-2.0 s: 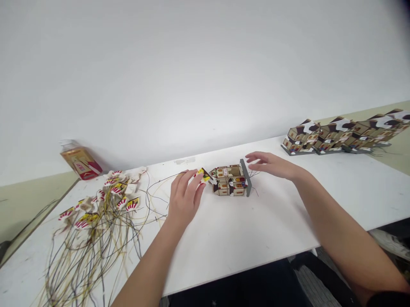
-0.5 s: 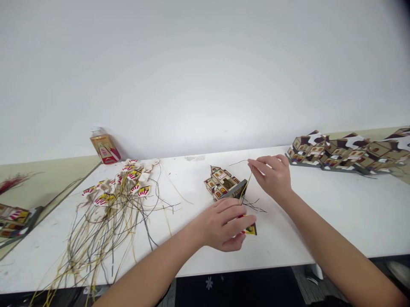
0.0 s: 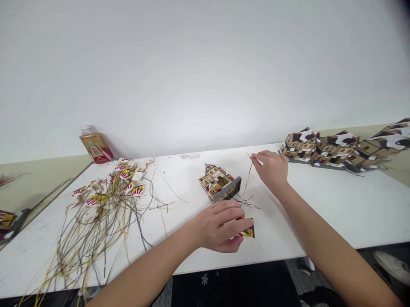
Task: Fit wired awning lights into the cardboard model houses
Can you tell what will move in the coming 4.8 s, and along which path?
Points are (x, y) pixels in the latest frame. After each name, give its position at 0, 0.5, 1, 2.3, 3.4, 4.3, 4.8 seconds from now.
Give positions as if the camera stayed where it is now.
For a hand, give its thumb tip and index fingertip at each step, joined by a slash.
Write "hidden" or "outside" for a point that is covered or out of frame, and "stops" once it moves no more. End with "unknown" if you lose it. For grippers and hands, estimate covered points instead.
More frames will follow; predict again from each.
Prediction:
wired red-striped yellow awning light: (247, 229) (246, 226) (232, 202) (211, 178) (216, 177) stops
left hand: (239, 235)/(253, 225) (240, 234)/(251, 224) (227, 211)/(231, 199) (211, 185)/(206, 172) (215, 186)/(211, 172) stops
right hand: (255, 156)/(253, 156) (243, 159)/(242, 159) (227, 177)/(227, 180) (241, 181)/(237, 179) (271, 169)/(268, 164) (232, 178)/(230, 179) (231, 184)/(229, 186)

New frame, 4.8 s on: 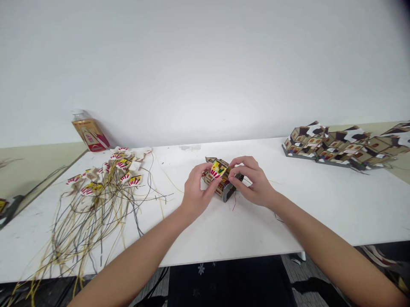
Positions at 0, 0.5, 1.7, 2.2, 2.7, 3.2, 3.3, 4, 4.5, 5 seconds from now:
left hand: (218, 178)/(212, 166) (217, 177)/(211, 165) (223, 180)/(221, 174) (223, 181)/(220, 176) (222, 181)/(219, 173) (222, 182)/(221, 172) (222, 182)/(220, 173) (221, 183)/(222, 177) (220, 181)/(221, 175) (219, 178)/(217, 169)
right hand: (233, 178)/(231, 180) (235, 172)/(234, 167) (237, 172)/(231, 176) (235, 173)/(229, 176) (232, 173)/(231, 176) (232, 176)/(227, 178) (233, 176)/(227, 177) (229, 176)/(226, 179) (231, 174)/(229, 178) (232, 171)/(230, 172)

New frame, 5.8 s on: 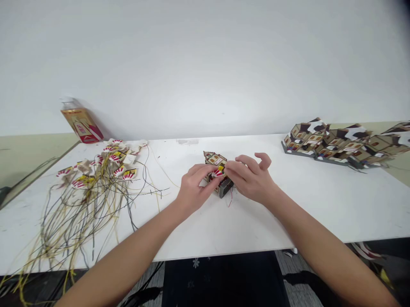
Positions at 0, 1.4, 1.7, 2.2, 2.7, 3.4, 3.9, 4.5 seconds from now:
left hand: (220, 177)/(220, 170) (217, 175)/(216, 168) (216, 175)/(216, 168) (216, 175)/(216, 168) (217, 176)/(219, 167) (215, 171)/(223, 160) (213, 171)/(218, 164) (211, 173)/(220, 163)
right hand: (234, 170)/(227, 175) (244, 150)/(242, 152) (247, 146)/(245, 154) (263, 141)/(263, 144) (270, 134)/(283, 119) (232, 169)/(226, 160) (230, 167)/(231, 166) (229, 175)/(223, 171)

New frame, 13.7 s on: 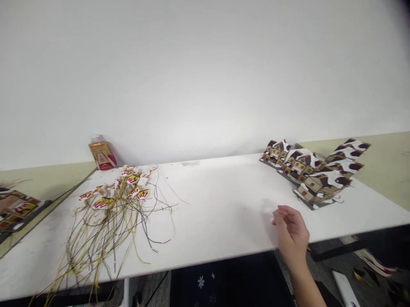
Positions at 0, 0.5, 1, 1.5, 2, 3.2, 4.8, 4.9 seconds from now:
cardboard house with snowy roof: (275, 153) (275, 153) (274, 153) (265, 153) (240, 172) (224, 171) stops
cardboard house with snowy roof: (300, 165) (300, 165) (300, 165) (300, 165) (278, 172) (248, 168) stops
cardboard house with snowy roof: (319, 189) (319, 189) (319, 189) (319, 189) (319, 189) (309, 186) (270, 157) (269, 156)
right hand: (275, 214)/(278, 209) (277, 212)/(279, 206) (270, 154)/(275, 141) (264, 151)/(270, 138) (260, 175)/(253, 144) (306, 169)/(307, 166) (255, 164)/(257, 151) (247, 172)/(252, 152)

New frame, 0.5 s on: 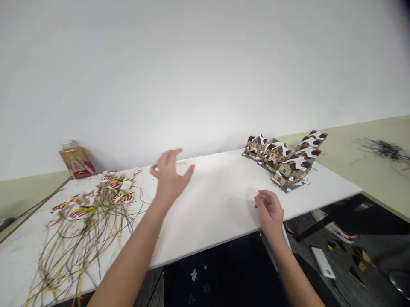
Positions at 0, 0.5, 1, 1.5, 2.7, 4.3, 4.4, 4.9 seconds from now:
cardboard house with snowy roof: (255, 148) (252, 147) (245, 149) (223, 167) (209, 168) stops
cardboard house with snowy roof: (275, 155) (275, 155) (275, 155) (255, 163) (230, 163) (230, 163) (230, 163) (227, 156)
cardboard house with snowy roof: (290, 173) (290, 173) (290, 173) (290, 173) (275, 171) (236, 144) (236, 145) (227, 145)
left hand: (191, 165)/(181, 151) (201, 182)/(202, 175) (205, 185)/(207, 177) (204, 185)/(203, 172) (207, 185)/(201, 167) (207, 184)/(200, 167) (207, 185)/(200, 168) (205, 185)/(202, 171)
right hand: (256, 198)/(259, 193) (249, 148)/(252, 136) (244, 147)/(249, 134) (241, 168)/(233, 141) (279, 159)/(280, 156) (236, 158)/(237, 147) (230, 167)/(233, 148) (225, 163)/(231, 145)

